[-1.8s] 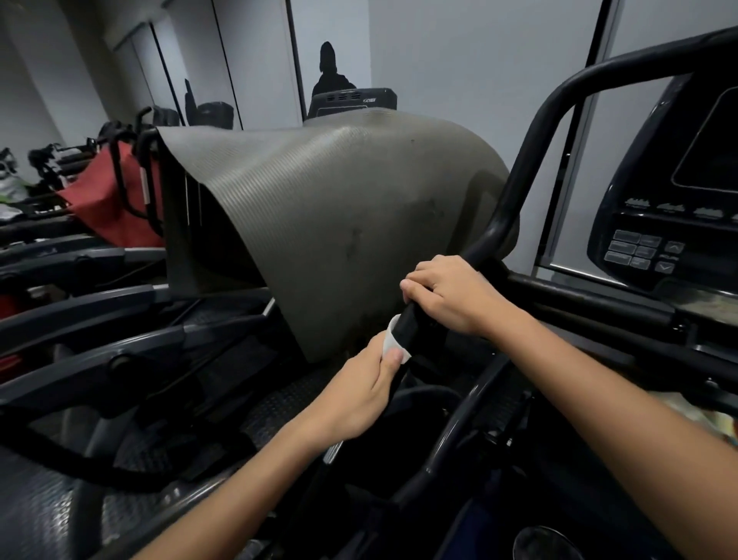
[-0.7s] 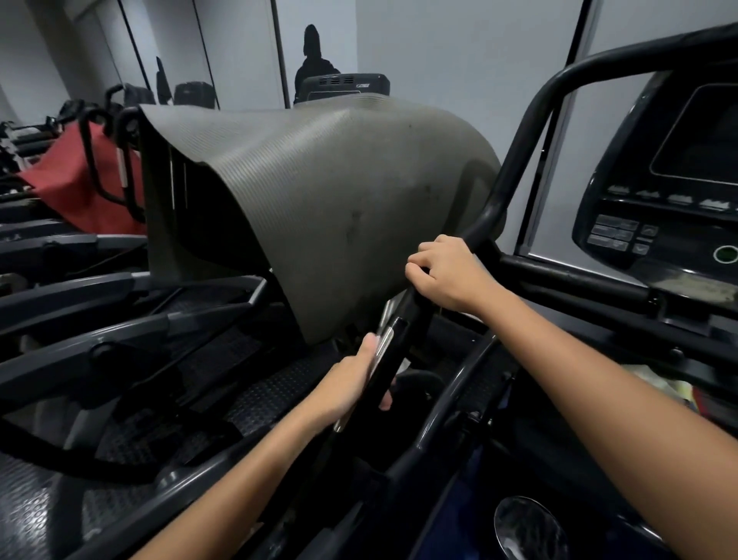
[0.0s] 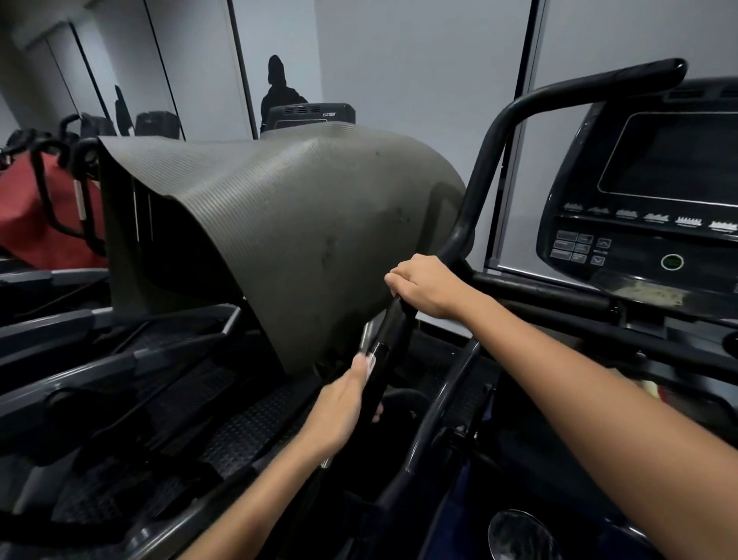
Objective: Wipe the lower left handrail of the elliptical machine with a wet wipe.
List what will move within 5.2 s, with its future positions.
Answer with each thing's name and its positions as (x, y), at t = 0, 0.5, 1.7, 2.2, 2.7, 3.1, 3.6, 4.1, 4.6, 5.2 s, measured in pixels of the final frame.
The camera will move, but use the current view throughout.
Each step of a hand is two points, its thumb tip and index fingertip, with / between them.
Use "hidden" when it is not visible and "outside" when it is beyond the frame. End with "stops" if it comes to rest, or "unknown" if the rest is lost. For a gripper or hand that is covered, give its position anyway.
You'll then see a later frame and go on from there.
white wet wipe: (369, 364) (409, 339) (388, 387) (396, 326) (424, 270) (407, 305) (411, 290) (374, 348) (339, 431) (341, 432)
left hand: (362, 352)/(382, 401) (376, 304)/(407, 351) (365, 366)/(385, 407) (393, 309)/(399, 341) (435, 262)/(418, 292) (414, 281)/(416, 318) (424, 291)/(404, 298) (373, 344)/(384, 371) (336, 408)/(365, 441) (337, 409)/(361, 459)
right hand: (392, 274)/(403, 296) (392, 273)/(400, 296) (395, 275)/(401, 299) (400, 261)/(395, 286) (436, 241)/(426, 258) (440, 240)/(426, 257) (440, 244)/(432, 264) (424, 253)/(414, 277) (406, 269)/(402, 292) (384, 309)/(380, 311)

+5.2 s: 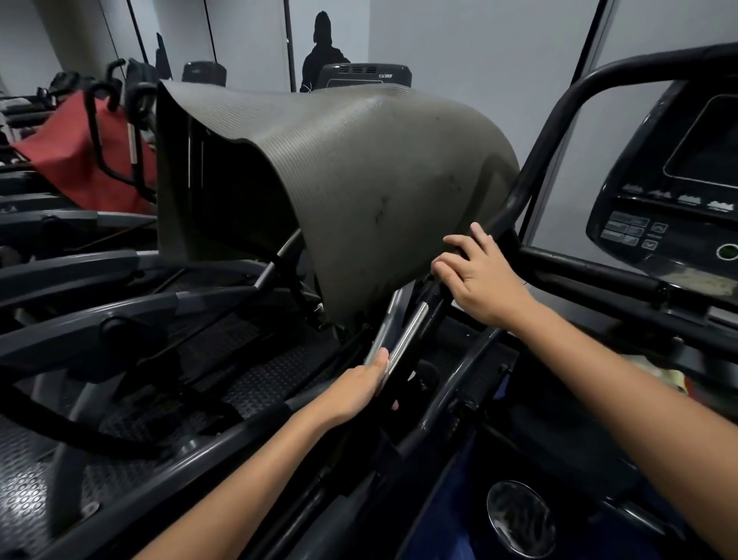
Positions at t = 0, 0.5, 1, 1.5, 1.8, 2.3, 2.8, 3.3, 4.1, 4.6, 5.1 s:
white wet wipe: (390, 369) (392, 369) (407, 346) (404, 347) (389, 374) (374, 383) (384, 371) (395, 357) (330, 466) (354, 423) (332, 472)
left hand: (389, 348)/(405, 395) (407, 392)/(385, 349) (424, 357)/(400, 349) (423, 360)/(393, 350) (403, 388)/(375, 378) (392, 412)/(373, 399) (404, 326)/(411, 362) (386, 317)/(422, 361) (337, 484)/(333, 459) (362, 466)/(350, 420) (351, 487)/(334, 461)
right hand: (441, 264)/(433, 267) (437, 287)/(425, 284) (439, 271)/(435, 281) (430, 279)/(429, 282) (426, 285)/(425, 283) (419, 293)/(421, 287) (421, 291)/(423, 291) (421, 291)/(423, 289) (384, 345)/(400, 342) (381, 345)/(400, 348) (380, 343)/(403, 347)

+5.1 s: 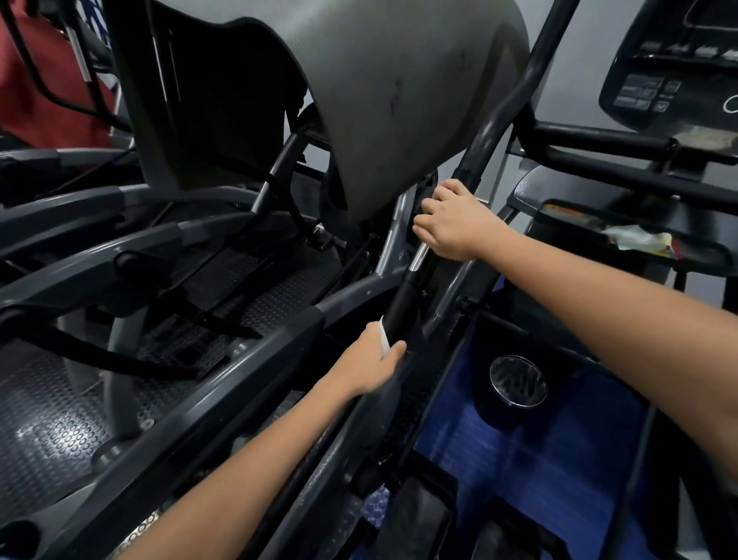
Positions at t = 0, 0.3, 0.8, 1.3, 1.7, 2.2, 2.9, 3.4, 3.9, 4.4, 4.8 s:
white wet wipe: (384, 338) (405, 275) (398, 295) (390, 316) hidden hidden (406, 308) (357, 371) (355, 379) (366, 360) (318, 439)
left hand: (403, 345)/(382, 332) (431, 311)/(400, 276) (411, 352)/(374, 339) (418, 341)/(391, 317) (438, 301)/(406, 276) (417, 319)/(391, 307) (415, 314)/(401, 329) (371, 376)/(368, 400) (359, 362)/(369, 402) (381, 356)/(369, 375) (332, 425)/(324, 467)
right hand: (417, 223)/(435, 229) (416, 225)/(432, 230) (417, 225)/(435, 230) (417, 225)/(435, 231) (415, 226)/(430, 231) (414, 226)/(432, 233) (415, 227)/(430, 234) (388, 278)/(407, 285) (372, 312)/(389, 315) (371, 316)/(389, 317) (368, 317)/(384, 316)

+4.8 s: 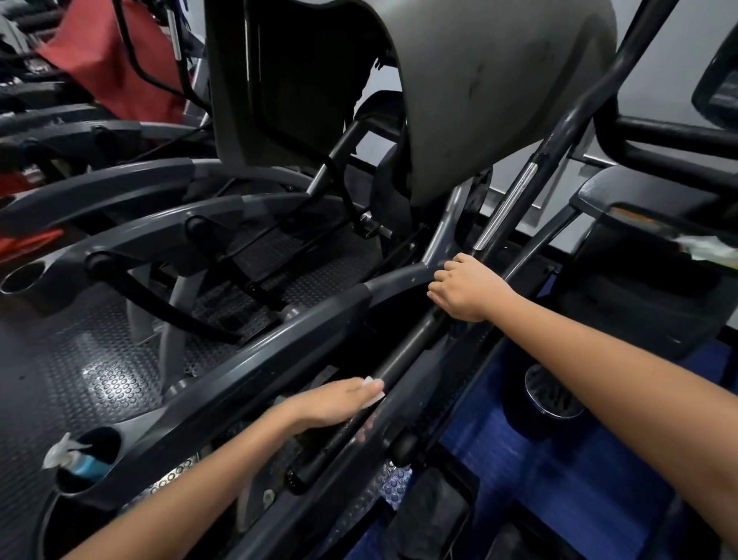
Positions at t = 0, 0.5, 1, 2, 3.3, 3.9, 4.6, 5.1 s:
white wet wipe: (374, 391) (422, 337) (395, 367) (403, 355) (388, 375) (341, 420) (389, 369) (382, 385)
left hand: (388, 380)/(376, 419) (434, 343)/(412, 340) (408, 358)/(401, 383) (411, 345)/(408, 379) (395, 380)/(382, 398) (364, 400)/(363, 447) (401, 375)/(389, 401) (391, 393)/(369, 391)

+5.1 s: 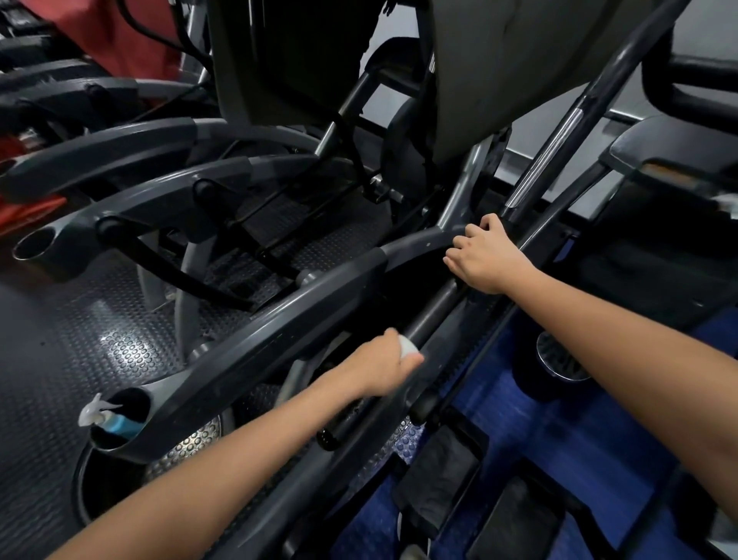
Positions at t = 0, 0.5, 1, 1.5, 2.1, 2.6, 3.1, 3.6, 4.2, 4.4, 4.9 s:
white wet wipe: (408, 348) (378, 370) (417, 335) (350, 412) (411, 345) (361, 391) (348, 404) (411, 338) (359, 403) (392, 367) (350, 408)
left hand: (419, 355)/(394, 353) (402, 363)/(398, 391) (433, 343)/(401, 334) (374, 384)/(377, 415) (417, 378)/(394, 358) (397, 380)/(384, 411) (369, 377)/(374, 411) (423, 345)/(406, 351) (373, 413)/(352, 409) (404, 373)/(380, 367) (366, 378)/(371, 426)
right hand: (450, 253)/(470, 264) (451, 257)/(470, 266) (448, 255)/(466, 263) (430, 284)/(440, 298) (418, 291)/(439, 310) (420, 289)/(432, 311) stops

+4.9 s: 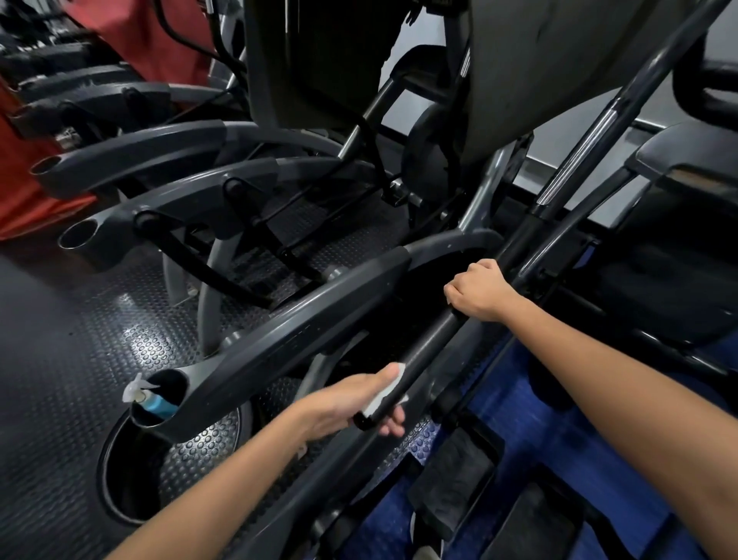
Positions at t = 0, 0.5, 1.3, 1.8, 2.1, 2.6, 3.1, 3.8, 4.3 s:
white wet wipe: (385, 390) (433, 335) (424, 360) (369, 413) (401, 386) (368, 410) (394, 380) (415, 372) (373, 419)
left hand: (402, 361)/(404, 409) (451, 336)/(428, 354) (436, 365)/(408, 355) (386, 383)/(387, 416) (414, 389)/(388, 379) (378, 389)/(384, 402) (412, 380)/(386, 391) (426, 382)/(396, 355) (380, 375)/(401, 404)

